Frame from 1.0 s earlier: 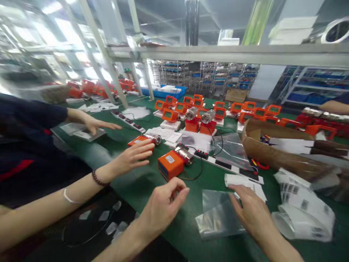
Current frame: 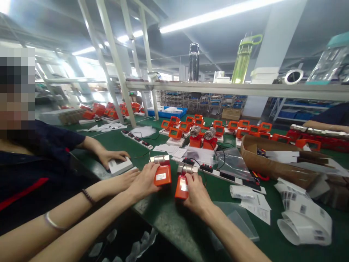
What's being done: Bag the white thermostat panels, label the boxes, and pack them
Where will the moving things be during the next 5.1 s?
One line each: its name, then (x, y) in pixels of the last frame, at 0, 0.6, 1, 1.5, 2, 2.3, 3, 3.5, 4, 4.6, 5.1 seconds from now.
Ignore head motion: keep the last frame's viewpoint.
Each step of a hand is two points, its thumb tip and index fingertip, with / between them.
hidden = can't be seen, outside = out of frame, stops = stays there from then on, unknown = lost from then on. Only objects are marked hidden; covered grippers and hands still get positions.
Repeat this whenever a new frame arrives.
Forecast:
orange motorized valve with steel fitting: (161, 171) (220, 206) outside outside outside outside outside stops
orange motorized valve with steel fitting: (185, 180) outside hidden hidden outside outside outside stops
clear plastic bag: (234, 222) (234, 222) (234, 222) (234, 222) (234, 222) (234, 222) (234, 222) (234, 222) (261, 232) outside (247, 257)
left hand: (161, 184)/(161, 166) (205, 217)/(215, 211) outside outside outside outside outside (216, 249)/(224, 239) outside outside outside
right hand: (185, 198)/(185, 175) (313, 255)/(322, 256) outside outside outside outside unknown

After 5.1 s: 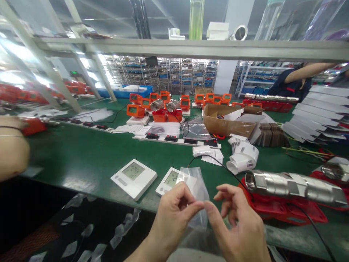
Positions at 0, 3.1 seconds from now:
clear plastic bag: (195, 195) (173, 243)
left hand: (200, 200)/(191, 211) (174, 238)/(178, 225)
right hand: (211, 202)/(219, 192) (216, 193)/(211, 179)

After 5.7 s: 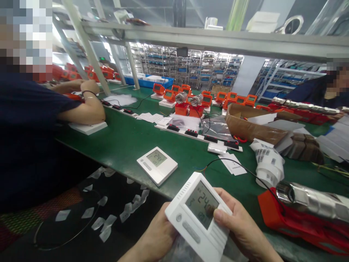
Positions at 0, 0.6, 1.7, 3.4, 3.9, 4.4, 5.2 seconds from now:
white thermostat panel: (199, 217) (220, 212) outside (236, 247) (231, 247) (229, 240) (226, 238)
clear plastic bag: (183, 251) (190, 235) (216, 187) (198, 189) (207, 186) (209, 181) (204, 183)
left hand: (193, 217)/(194, 214) (192, 198)/(198, 195) (216, 206)/(218, 200) (208, 231)/(213, 230) (222, 211)/(226, 212) (202, 231)/(199, 220) (204, 226)/(201, 234)
right hand: (218, 214)/(208, 199) (235, 204)/(224, 198) outside (255, 239)/(241, 229) (243, 239)/(237, 226) (248, 238)/(239, 226) (243, 234)/(233, 223)

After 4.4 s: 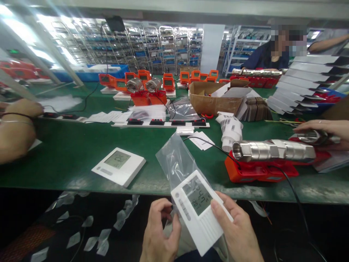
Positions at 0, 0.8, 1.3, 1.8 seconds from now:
white thermostat panel: (201, 210) (200, 208) (198, 207) (193, 206)
clear plastic bag: (177, 166) (172, 169) (172, 170) (161, 171)
left hand: (175, 213)/(171, 205) (176, 208)/(176, 215) (175, 203)/(174, 207) (187, 200)/(187, 195)
right hand: (213, 202)/(208, 194) (210, 200)/(205, 193) (209, 198)/(202, 192) (201, 201)/(204, 194)

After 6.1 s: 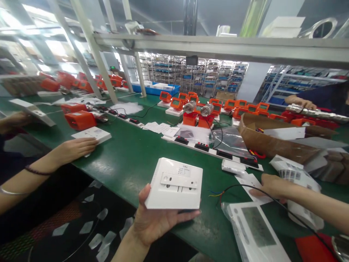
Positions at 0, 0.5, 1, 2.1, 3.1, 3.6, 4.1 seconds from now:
white thermostat panel: (174, 185) (175, 192) (174, 199) (195, 212) (194, 204) (175, 206) (172, 200)
white printed paper card: (252, 186) (266, 179) (244, 187) (226, 256) (209, 246) (199, 240) (199, 240)
left hand: (147, 180)/(182, 176) (146, 184)/(181, 177) (142, 196)/(180, 187) (200, 243)/(175, 183) (178, 223)/(179, 182) (176, 217)/(181, 184) (173, 202)/(179, 185)
right hand: (250, 186)/(265, 187) (267, 166)/(274, 172) (238, 186)/(246, 203) (216, 203)/(208, 222) (210, 204)/(199, 197) (202, 202)/(199, 194) (183, 221)/(184, 195)

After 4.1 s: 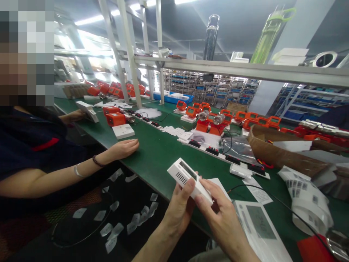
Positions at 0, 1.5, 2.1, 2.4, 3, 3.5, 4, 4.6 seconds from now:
white thermostat panel: (190, 182) (204, 182) (193, 167) (187, 166) (177, 169) (163, 173) (181, 182) (185, 190)
pair of blue batteries: hidden (220, 169) (208, 175) (208, 168) (198, 170) (182, 153) hidden hidden
left hand: (192, 180)/(194, 173) (208, 197)/(188, 173) (185, 178)/(182, 155) (186, 179)/(174, 153) (178, 183)/(162, 160) (165, 182)/(152, 169) (183, 194)/(171, 177) (182, 206)/(173, 178)
right hand: (197, 197)/(198, 181) (230, 171)/(217, 161) (211, 168)/(212, 167) (211, 169)/(212, 169) (198, 171)/(200, 170) (186, 159)/(190, 158) (196, 163)/(193, 159) (203, 188)/(198, 173)

